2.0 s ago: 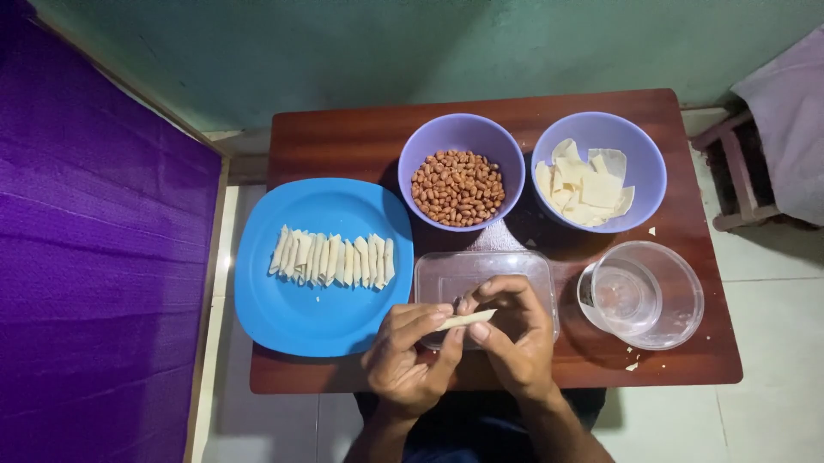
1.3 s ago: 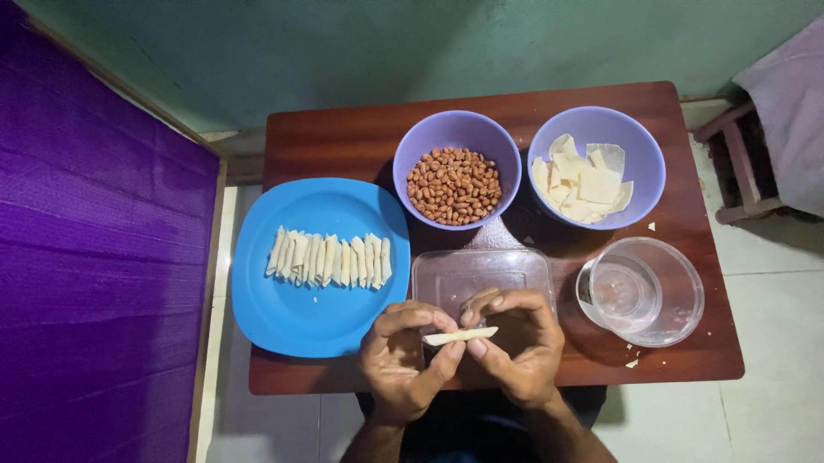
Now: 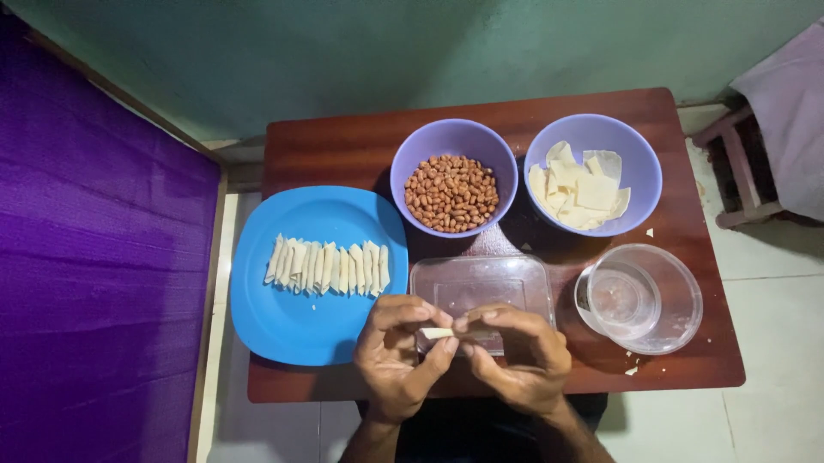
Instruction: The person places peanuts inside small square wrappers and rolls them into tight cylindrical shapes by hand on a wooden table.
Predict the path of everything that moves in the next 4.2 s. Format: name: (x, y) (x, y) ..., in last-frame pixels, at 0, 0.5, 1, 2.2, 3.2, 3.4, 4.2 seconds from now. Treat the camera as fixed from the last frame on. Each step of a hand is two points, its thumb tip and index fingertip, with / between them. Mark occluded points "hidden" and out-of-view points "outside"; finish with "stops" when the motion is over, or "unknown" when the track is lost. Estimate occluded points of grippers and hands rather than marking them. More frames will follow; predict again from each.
rolled cream wrapper: (455, 333) (449, 336) (449, 342) (409, 340) (339, 255) (339, 251) (344, 245)
left hand: (451, 338)/(427, 317) (449, 339)/(436, 317) (446, 342)/(443, 339) (407, 340)/(409, 332) (334, 267)/(328, 261) (339, 261)/(335, 249) (343, 260)/(341, 247)
right hand: (465, 347)/(484, 320) (457, 344)/(477, 311) (454, 349)/(480, 301) (414, 342)/(407, 310) (355, 251)/(349, 240) (349, 237)/(343, 228) (350, 238)/(347, 227)

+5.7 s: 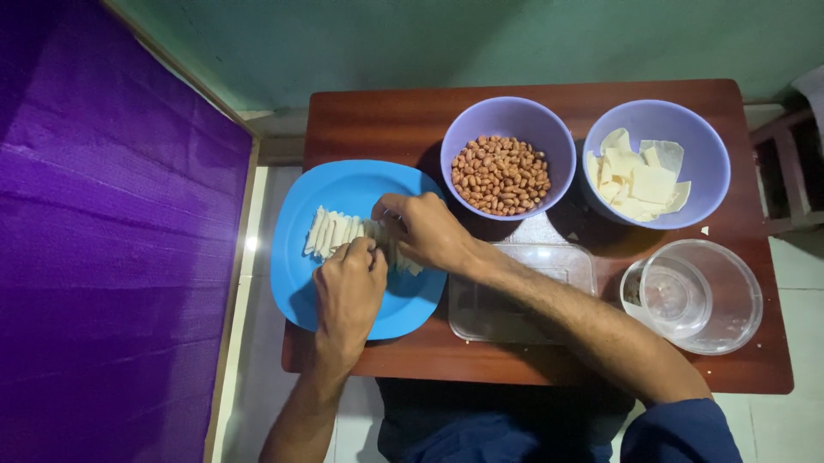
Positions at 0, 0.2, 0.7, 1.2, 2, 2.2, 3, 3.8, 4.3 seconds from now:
left hand: (372, 254)/(371, 246) (372, 253)/(370, 244) (373, 253)/(370, 252) (369, 253)/(370, 250) (468, 216)/(447, 205) (483, 202)/(475, 160) (484, 176)/(480, 144) (486, 161)/(496, 136) (495, 159)/(501, 146)
right hand: (389, 221)/(377, 218) (391, 221)/(377, 220) (387, 226)/(384, 223) (391, 227)/(384, 221) (520, 93)/(510, 92) (515, 147)/(514, 133) (499, 169)/(498, 150) (530, 149)/(534, 136) (526, 144)/(514, 136)

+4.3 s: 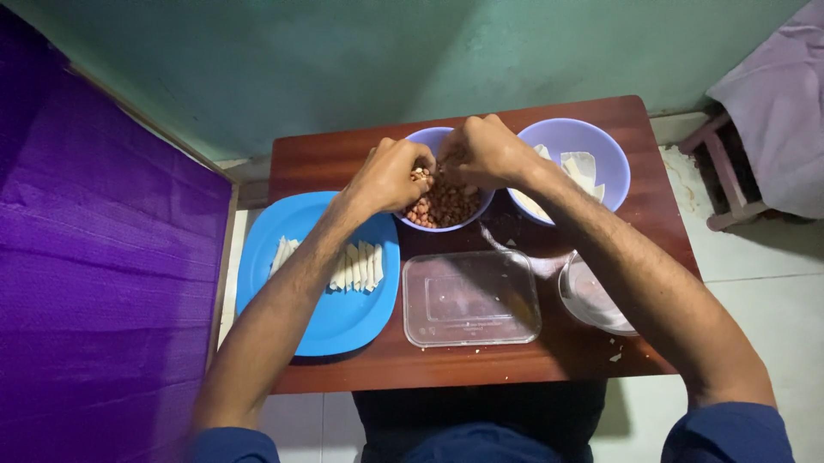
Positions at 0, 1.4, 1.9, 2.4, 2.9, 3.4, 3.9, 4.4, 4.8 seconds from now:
handful of peanuts: (421, 175) (423, 179) (429, 182) (434, 184) (438, 186) (436, 169) hidden hidden hidden
left hand: (427, 185)/(432, 173) (436, 199)/(435, 175) (419, 196)/(421, 172) (422, 232)/(423, 200) (424, 200)/(423, 180) (429, 198)/(428, 167) (427, 182)/(431, 176) (417, 187)/(424, 181) (416, 188)/(419, 185)
right hand: (449, 169)/(440, 164) (427, 171)/(444, 181) (439, 163)/(449, 168) (440, 236)/(436, 187) (445, 206)/(446, 180) (451, 183)/(449, 163) (465, 176)/(467, 181) (461, 179)/(446, 175) (444, 186)/(446, 182)

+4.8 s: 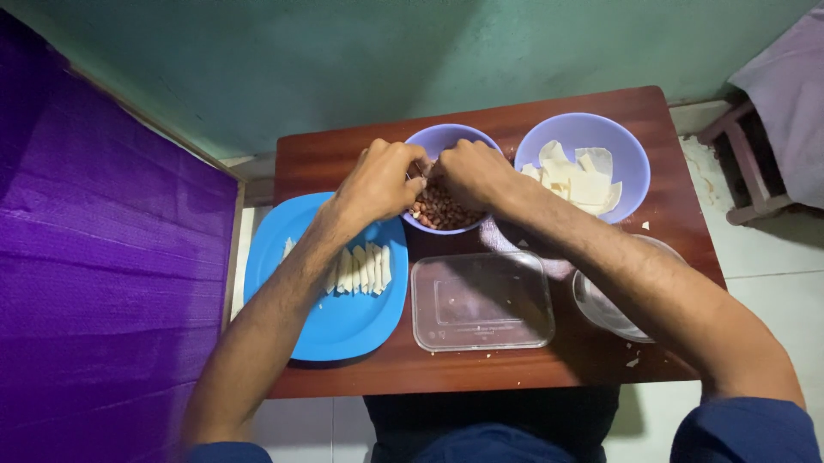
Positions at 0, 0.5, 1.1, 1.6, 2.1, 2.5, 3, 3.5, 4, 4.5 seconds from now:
square cream wrapper: (590, 188) (590, 188) (590, 188) (582, 195) (588, 163) (591, 143) (591, 131) (595, 128) (585, 138) (554, 180)
left hand: (419, 181)/(423, 178) (435, 214)/(434, 200) (444, 199)/(438, 194) (489, 175)/(485, 168) (574, 185)/(568, 131) (584, 149)/(572, 167) (580, 137)/(587, 125) (578, 140)/(582, 130) (572, 150)/(564, 102) (548, 188)/(554, 167)
right hand: (449, 178)/(451, 174) (466, 158)/(455, 151) (569, 124)/(558, 138) (589, 207)/(563, 160) (595, 150)/(590, 150) (591, 164)/(590, 159) (594, 146)/(600, 139) (629, 131)/(609, 101) (601, 146)/(599, 130) (559, 187)/(563, 178)

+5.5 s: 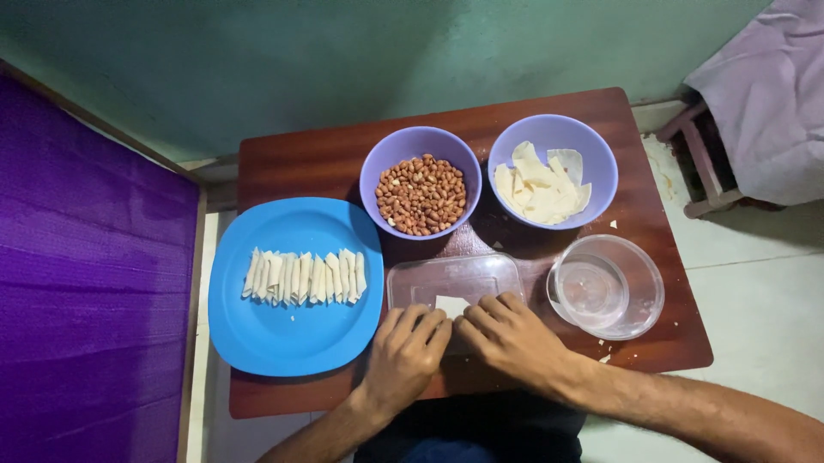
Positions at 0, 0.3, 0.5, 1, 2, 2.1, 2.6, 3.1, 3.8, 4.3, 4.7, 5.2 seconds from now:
square cream wrapper: (452, 309) (450, 308) (448, 309) (445, 306) (454, 288) stops
left hand: (440, 318)/(447, 319) (446, 334)/(449, 321) (443, 341)/(439, 331) (462, 359)/(446, 320) (462, 343)/(446, 316) (464, 344)/(451, 309) (471, 346)/(454, 306) (466, 337)/(450, 309) (457, 308)/(456, 308) stops
right hand: (474, 328)/(466, 321) (487, 340)/(463, 320) (465, 236)/(456, 229) (426, 178)/(443, 181) (481, 337)/(463, 299) (489, 323)/(463, 299) (465, 341)/(461, 307) (465, 314)/(464, 314) (472, 311)/(466, 304) stops

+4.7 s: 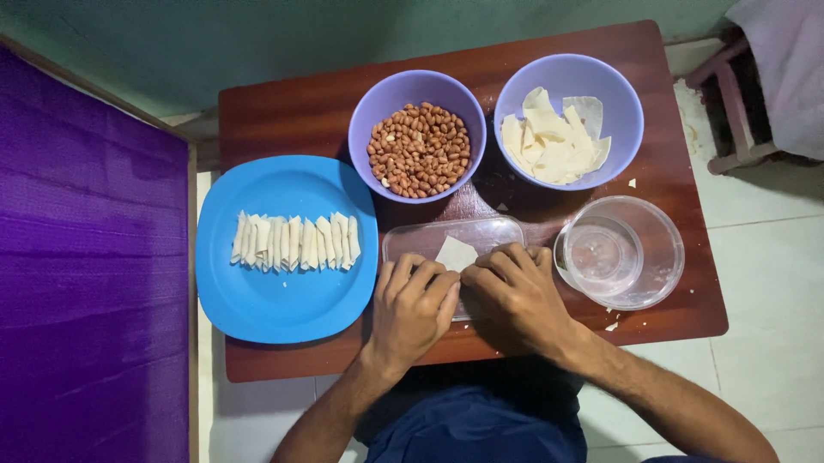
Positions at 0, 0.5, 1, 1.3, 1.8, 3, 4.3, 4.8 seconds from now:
right hand: (472, 283)/(464, 280) (469, 284)/(464, 280) (469, 283)/(460, 277) (471, 283)/(464, 277) (469, 282)/(461, 276) (470, 278)/(461, 273) (465, 277)/(457, 271) (467, 274)/(454, 264)

